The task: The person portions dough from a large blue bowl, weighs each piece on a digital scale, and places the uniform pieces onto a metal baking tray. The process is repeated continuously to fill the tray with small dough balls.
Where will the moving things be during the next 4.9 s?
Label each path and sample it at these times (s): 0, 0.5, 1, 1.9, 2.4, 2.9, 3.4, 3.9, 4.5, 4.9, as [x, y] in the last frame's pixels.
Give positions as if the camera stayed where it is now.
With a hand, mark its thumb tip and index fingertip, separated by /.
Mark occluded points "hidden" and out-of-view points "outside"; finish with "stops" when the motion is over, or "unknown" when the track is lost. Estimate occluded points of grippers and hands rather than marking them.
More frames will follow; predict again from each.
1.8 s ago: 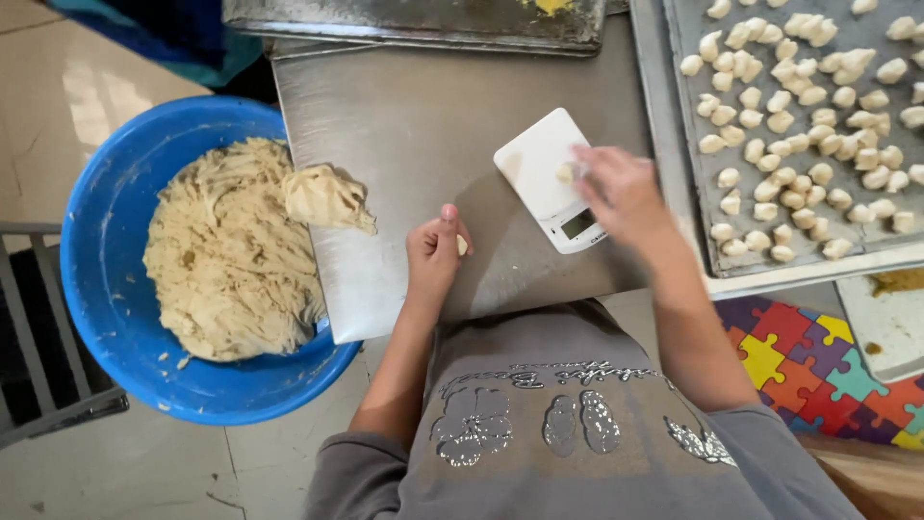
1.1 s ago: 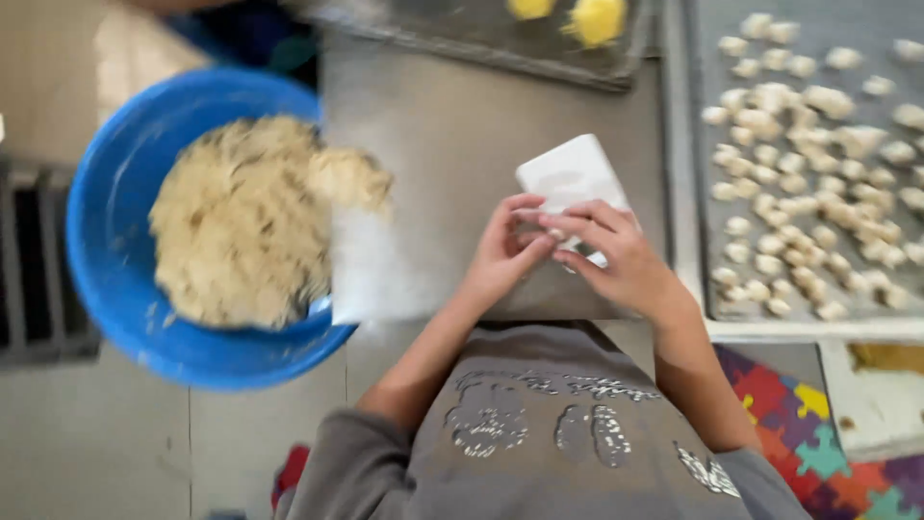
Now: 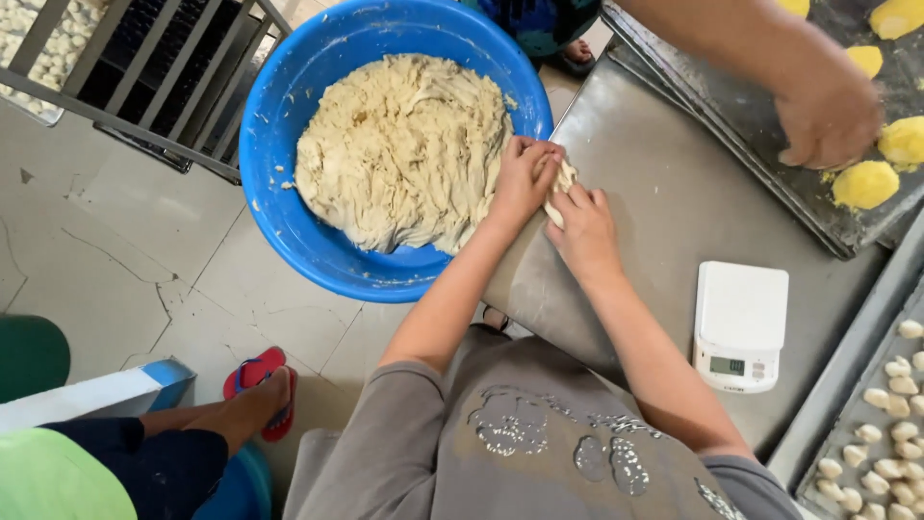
large dough lump: [559, 188] [606, 199] [594, 214] stops
hand-sized dough chunk: hidden [741, 313] [658, 309] [646, 290] [743, 279] [738, 291] [848, 324] outside [752, 353] [772, 316]
left hand: [560, 156]/[561, 148] [604, 196]/[603, 188] [670, 264]/[673, 258] [622, 276]/[637, 255] [700, 291]/[734, 248] [768, 242]/[794, 196] [745, 332]/[760, 340] [728, 380]/[755, 330] [791, 339]/[771, 230] [759, 318]/[772, 249]
right hand: [553, 220]/[558, 207] [732, 365]/[738, 312] [712, 390]/[700, 359] [643, 317]/[649, 274] [825, 279]/[789, 208] [696, 301]/[733, 268] [748, 354]/[734, 324] outside [734, 411]/[771, 315] [823, 321]/[802, 268]

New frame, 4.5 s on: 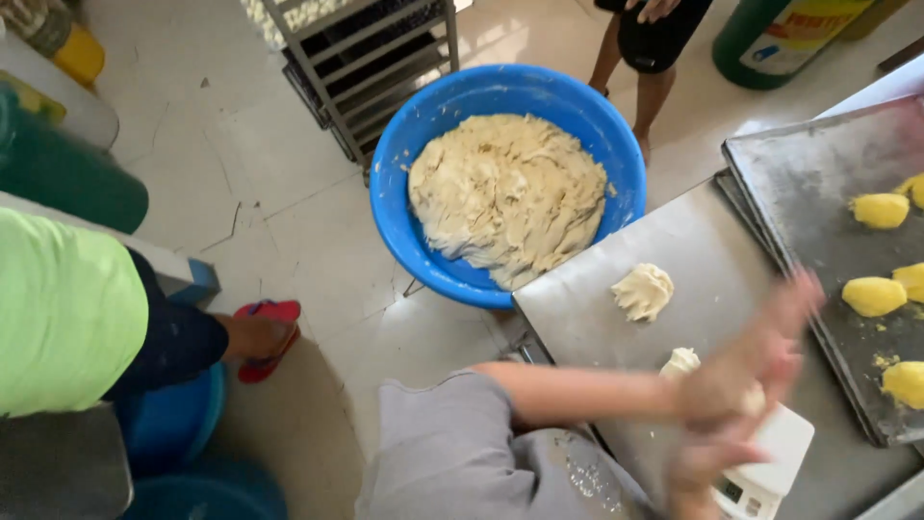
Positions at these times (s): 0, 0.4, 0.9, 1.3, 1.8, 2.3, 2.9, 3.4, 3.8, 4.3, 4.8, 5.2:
hand-sized dough chunk: [751, 399] [777, 410] hidden hidden hidden hidden hidden hidden outside [731, 426] [768, 511] outside
small dough ball: hidden hidden hidden [846, 479] [778, 429] [779, 453] outside hidden hidden hidden hidden hidden
small dough ball: hidden hidden hidden hidden hidden hidden hidden hidden outside [798, 446] outside hidden
left hand: [790, 395]/[801, 299] [766, 393]/[796, 346] [738, 456]/[751, 459] [743, 506]/[714, 505] [702, 306]/[668, 350] [774, 444]/[738, 440] [808, 512]/outside outside outside [732, 427]/[761, 425] [792, 502]/[764, 518] outside
right hand: [718, 443]/[778, 378] [822, 435]/[817, 392] [725, 460]/[738, 435] [855, 476]/[896, 500] [875, 516]/[884, 501] [763, 452]/[787, 449] outside outside outside [813, 487]/[829, 471] outside outside

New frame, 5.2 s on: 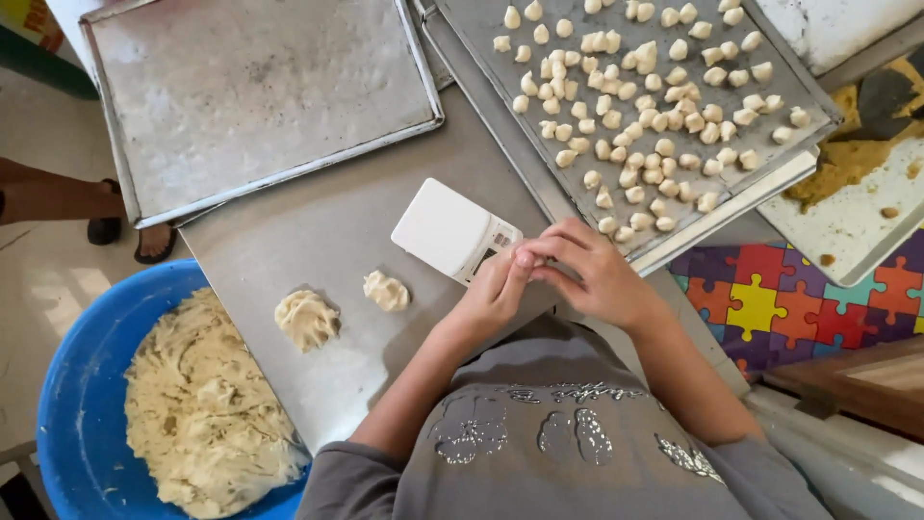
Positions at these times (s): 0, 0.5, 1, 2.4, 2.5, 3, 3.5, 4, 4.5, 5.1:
small dough ball: hidden hidden hidden [450, 241] [450, 260] [520, 223] hidden hidden hidden hidden
left hand: [526, 252]/[547, 261] [539, 292]/[533, 274] [508, 267]/[523, 276] [422, 272]/[422, 264] [441, 264]/[440, 266] [479, 247]/[484, 255] [422, 257]/[422, 288] [401, 256]/[410, 267] [392, 246]/[395, 247] [415, 237]/[414, 231]
right hand: [527, 272]/[519, 251] [703, 314]/[672, 266] [504, 290]/[492, 261] [449, 251]/[447, 237] [453, 268]/[445, 253] [510, 236]/[502, 221] [583, 15]/outside outside [488, 166]/[477, 145] [453, 210]/[445, 203]

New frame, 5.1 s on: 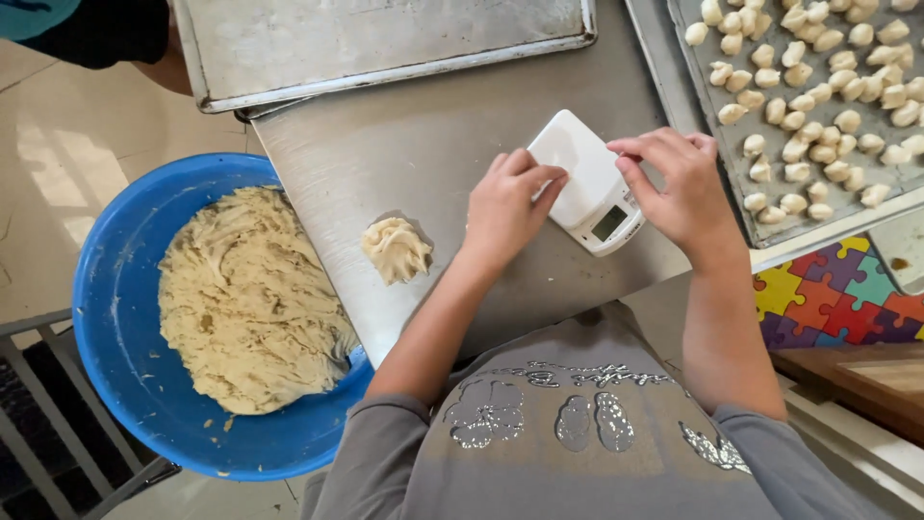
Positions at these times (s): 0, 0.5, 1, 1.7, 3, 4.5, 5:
medium dough piece: [496, 231] [496, 231] [496, 231] hidden hidden [675, 231] [669, 228]
small dough ball: [563, 172] [563, 172] [561, 171] outside hidden hidden hidden
small dough ball: hidden [501, 169] [505, 160] [564, 180] [606, 176] hidden hidden
left hand: [557, 183]/[559, 176] [508, 176]/[509, 163] [506, 159]/[517, 159] [552, 183]/[565, 178] [522, 233]/[514, 226] [557, 181]/[561, 81] [642, 253]/[620, 151]
right hand: [614, 159]/[608, 148] [627, 156]/[620, 146] [561, 186]/[564, 165] outside [699, 112]/[685, 91] [696, 275]/[656, 149] [693, 182]/[636, 119]

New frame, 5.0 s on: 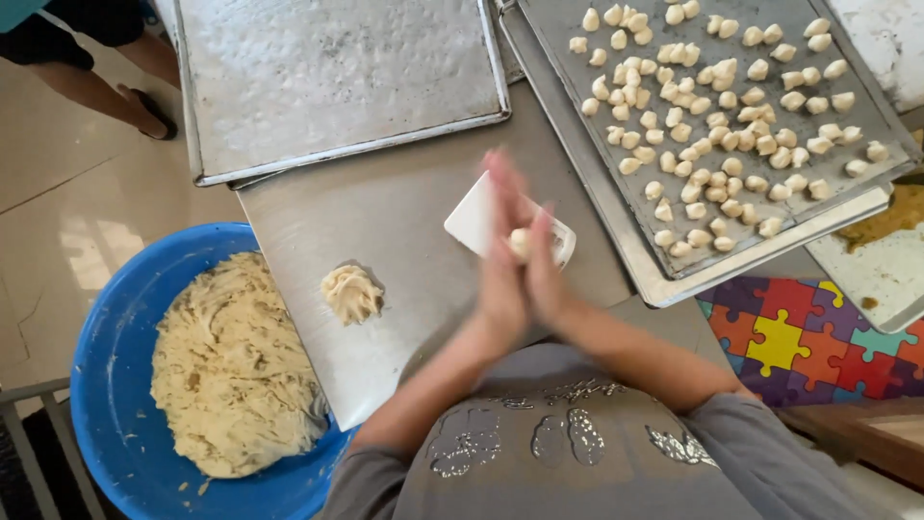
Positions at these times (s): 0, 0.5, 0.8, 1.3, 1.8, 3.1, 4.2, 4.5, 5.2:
medium dough piece: [521, 243] [484, 258] [542, 264] [773, 246] [800, 247] [806, 179] [862, 167] [829, 203] [809, 159]
left hand: [504, 265]/[485, 187] [482, 224]/[510, 219] [548, 256]/[551, 273] [742, 253]/[737, 268] [767, 211]/[789, 220] [798, 199]/[796, 222] [836, 173]/[835, 181] [795, 197]/[805, 177] [826, 168]/[818, 173]
right hand: [548, 209]/[511, 166] [500, 254]/[503, 237] [547, 270]/[543, 237] [734, 246]/[737, 231] [882, 148]/[885, 137] [769, 187]/[770, 172] [814, 184]/[814, 170] [873, 93]/[909, 55] [813, 173]/[814, 157]

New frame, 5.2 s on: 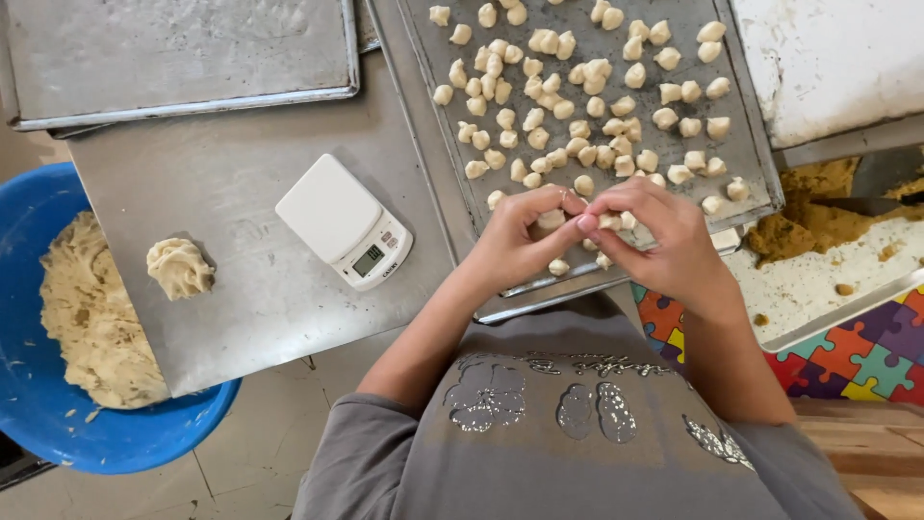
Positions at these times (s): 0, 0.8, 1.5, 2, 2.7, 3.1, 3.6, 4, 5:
medium dough piece: [552, 220] [562, 225] [569, 247] [538, 245] [455, 247] [403, 291] [348, 337] [314, 365] [269, 331]
small dough ball: hidden hidden hidden hidden [740, 154] [728, 212] [340, 254] [253, 263] [253, 263]
left hand: [592, 226]/[591, 227] [561, 184]/[582, 190] [561, 250]/[578, 267] [553, 255]/[565, 265] [451, 216]/[473, 158] [523, 221]/[533, 271] [454, 317]/[466, 288] [290, 333]/[322, 368] [235, 319]/[286, 313]
right hand: [588, 225]/[588, 209] [617, 193]/[608, 163] [562, 248]/[556, 238] [569, 261]/[554, 228] [714, 160]/[706, 142] [734, 184]/[721, 161] [371, 236]/[350, 206] [350, 154]/[340, 154] [356, 218]/[340, 208]

